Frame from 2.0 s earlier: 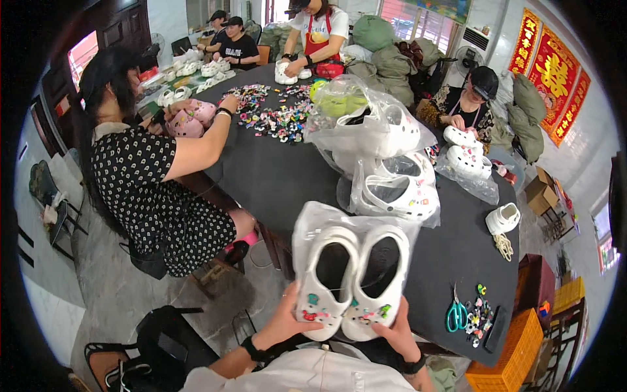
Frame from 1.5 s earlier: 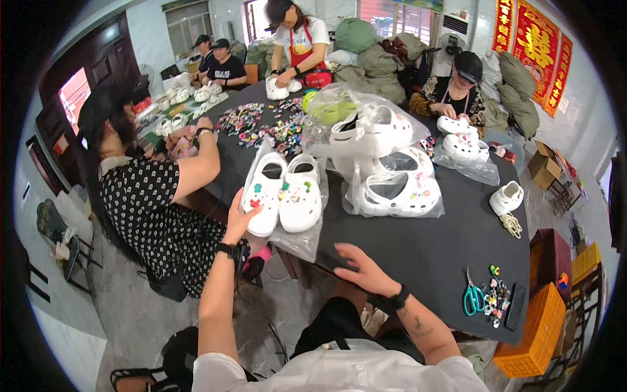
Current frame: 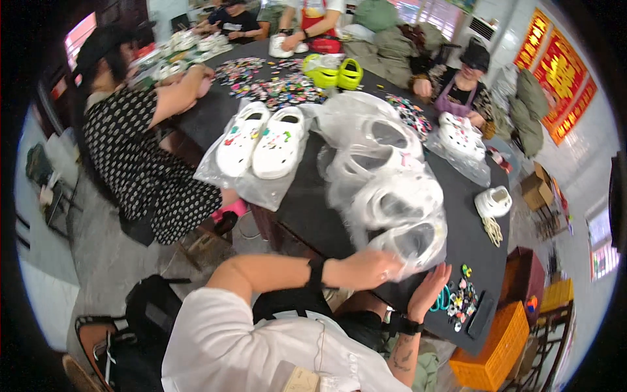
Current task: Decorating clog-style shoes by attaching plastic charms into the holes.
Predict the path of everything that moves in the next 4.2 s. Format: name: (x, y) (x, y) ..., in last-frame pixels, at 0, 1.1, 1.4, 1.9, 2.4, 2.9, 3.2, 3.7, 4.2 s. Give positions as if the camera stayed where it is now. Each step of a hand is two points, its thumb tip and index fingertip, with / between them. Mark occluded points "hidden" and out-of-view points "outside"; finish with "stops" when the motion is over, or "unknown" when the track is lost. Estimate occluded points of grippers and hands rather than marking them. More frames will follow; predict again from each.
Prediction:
pair of white clogs with star and figure charms: (402, 223) (395, 241) (396, 240) (396, 239) (357, 249) (330, 259) (305, 254) (268, 242) (241, 207)
clear plastic bag: (394, 225) (373, 252) (371, 256) (373, 250) (358, 254) (363, 254) (354, 246) (363, 244) (373, 245)
left hand: (392, 275)/(406, 267) (373, 246)/(379, 231) (369, 258)/(378, 236) (394, 250)/(393, 222) (339, 261)/(347, 250) (304, 266)/(313, 257) (266, 261)/(275, 252) (230, 245)/(244, 245) (199, 209)/(213, 204)
right hand: (444, 275)/(448, 264) (426, 272)/(437, 261) (425, 272)/(437, 260) (428, 271)/(438, 259) (437, 261)/(443, 255) (428, 244)/(428, 249) (419, 233)/(408, 241) (436, 240)/(440, 239) (363, 274)/(374, 245)

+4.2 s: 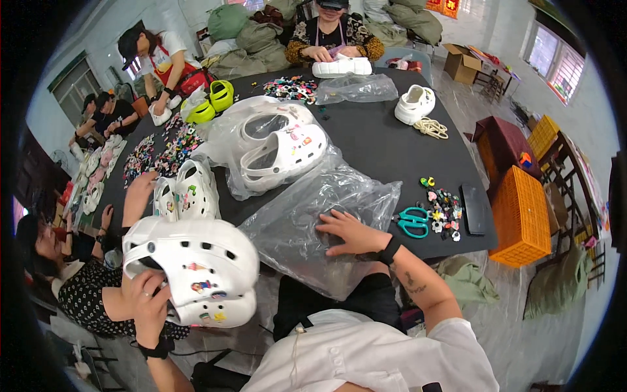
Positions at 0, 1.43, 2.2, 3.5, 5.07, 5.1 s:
pair of white clogs with star and figure charms: (194, 271) (345, 228) stops
teal-handled scissors: (409, 221) (363, 284) (375, 278) (372, 256) (415, 227) (414, 227)
left hand: (165, 295)/(169, 284) (323, 228)/(319, 208) (345, 224)/(344, 220) (322, 251)/(323, 247) (340, 264)/(341, 257) (343, 267)/(345, 261)
right hand: (331, 253)/(322, 223) (365, 306)/(352, 264) (374, 300)/(366, 258) (382, 247)/(354, 249) (416, 237)/(424, 220) (416, 237)/(423, 221)

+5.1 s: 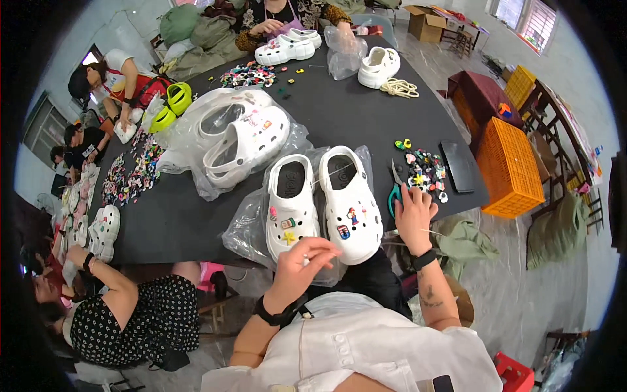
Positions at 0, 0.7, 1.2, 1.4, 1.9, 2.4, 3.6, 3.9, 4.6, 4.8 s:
pair of white clogs with star and figure charms: (323, 207) (323, 207) (323, 207) (323, 207) (327, 213) (334, 224) (165, 224) (160, 223) stops
pair of white clogs with sunglasses and pink charms: (245, 138) (245, 138) (245, 138) (245, 138) (245, 138) (245, 138) (245, 138) (245, 138) (245, 132) (252, 127)
clear plastic bag: (294, 216) (294, 216) (294, 216) (294, 216) (315, 211) (317, 210) (163, 225) (159, 239) stops
left hand: (325, 252)/(326, 245) (339, 278)/(344, 272) (227, 238)/(230, 234) (233, 226)/(229, 218) (278, 233)/(282, 233) (310, 261)/(286, 247) (146, 243)/(139, 235) (163, 190)/(160, 181) (229, 146)/(228, 132) (232, 137)/(233, 118)
right hand: (399, 204)/(405, 187) (402, 266)/(396, 267) (433, 318)/(432, 323) (431, 308)/(435, 310) (390, 224)/(366, 225) (390, 242)/(373, 233) (281, 246)/(271, 234) (341, 212)/(336, 206) (335, 222)/(330, 218) (338, 217)/(332, 214)

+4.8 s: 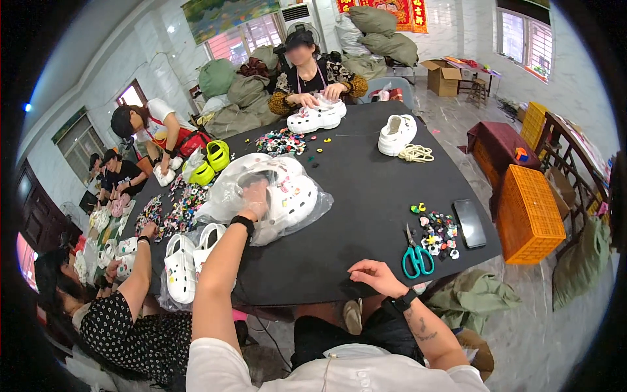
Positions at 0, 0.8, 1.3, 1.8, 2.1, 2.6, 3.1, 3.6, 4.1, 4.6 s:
pair of white clogs with sunglasses and pink charms: (282, 192) (301, 272) (271, 291) (191, 293) (189, 299) (298, 269) (339, 251) (337, 249) (336, 252) (333, 244)
clear plastic bag: (282, 201) (307, 281) (329, 278) (322, 260) (310, 259) (332, 254) stops
pink plastic charm: hidden (311, 270) (278, 291) (187, 292) (177, 294) (277, 230) (362, 223) (357, 220) hidden hidden
left hand: (264, 199)/(265, 182) (267, 275)/(279, 264) (238, 287)/(249, 282) (168, 307)/(167, 297) (168, 319)/(160, 307) (275, 258)/(275, 252) (341, 274)/(342, 241) (328, 311)/(338, 286) (330, 251)/(318, 253) (312, 240)/(311, 235)
right hand: (355, 275)/(350, 272) (368, 247)/(348, 248) (405, 231)/(396, 231) (387, 200)/(378, 189) (356, 241)/(348, 215) (372, 276)/(365, 247) (380, 283)/(387, 250) (382, 273)/(382, 246) (387, 279)/(390, 259) (385, 279)/(382, 268)

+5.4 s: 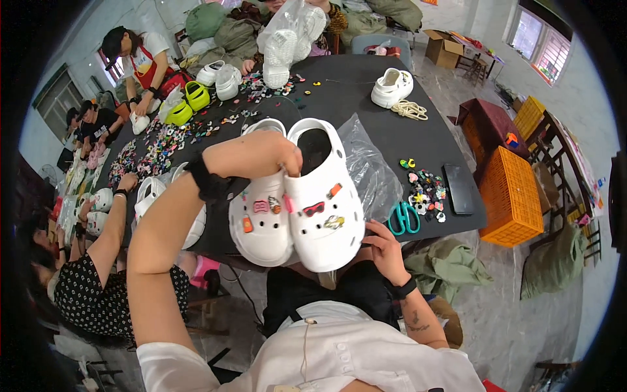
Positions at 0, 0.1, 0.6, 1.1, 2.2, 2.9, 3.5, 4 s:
pair of white clogs with sunglasses and pink charms: (297, 201) (307, 197) (319, 202) stops
pink plastic charm: (288, 204) (302, 200) (322, 200) stops
left hand: (279, 173)/(291, 181) (290, 169)/(301, 177) (293, 206)/(291, 176) (309, 246)/(282, 219) (314, 250)/(280, 225) (313, 251)/(280, 226) (334, 249)/(324, 226) (338, 204)/(322, 208)
right hand: (375, 245)/(363, 239) (380, 242)/(370, 238) (380, 247)/(383, 232) (334, 252)/(355, 213) (347, 246)/(365, 213) unknown

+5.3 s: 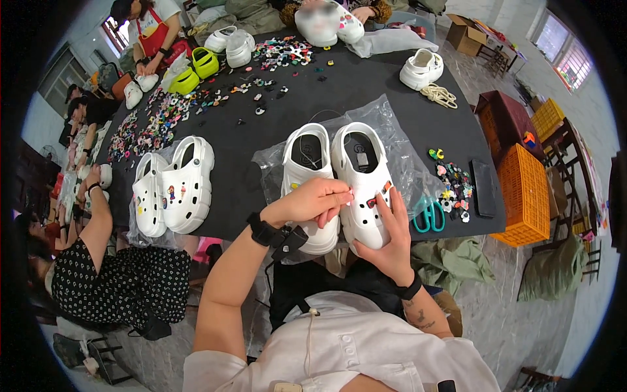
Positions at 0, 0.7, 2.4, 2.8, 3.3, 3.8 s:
pink plastic charm: (350, 196) (345, 199) (449, 188) (436, 172) stops
left hand: (349, 196)/(343, 211) (339, 192)/(335, 207) (325, 253)/(325, 234) (315, 252)/(322, 234) (310, 214)/(295, 209) (320, 203)/(294, 199)
right hand: (359, 243)/(378, 197) (361, 242)/(378, 195) (456, 189)/(457, 190) (451, 195)/(454, 191) (359, 224)/(369, 228) (349, 224)/(362, 232)

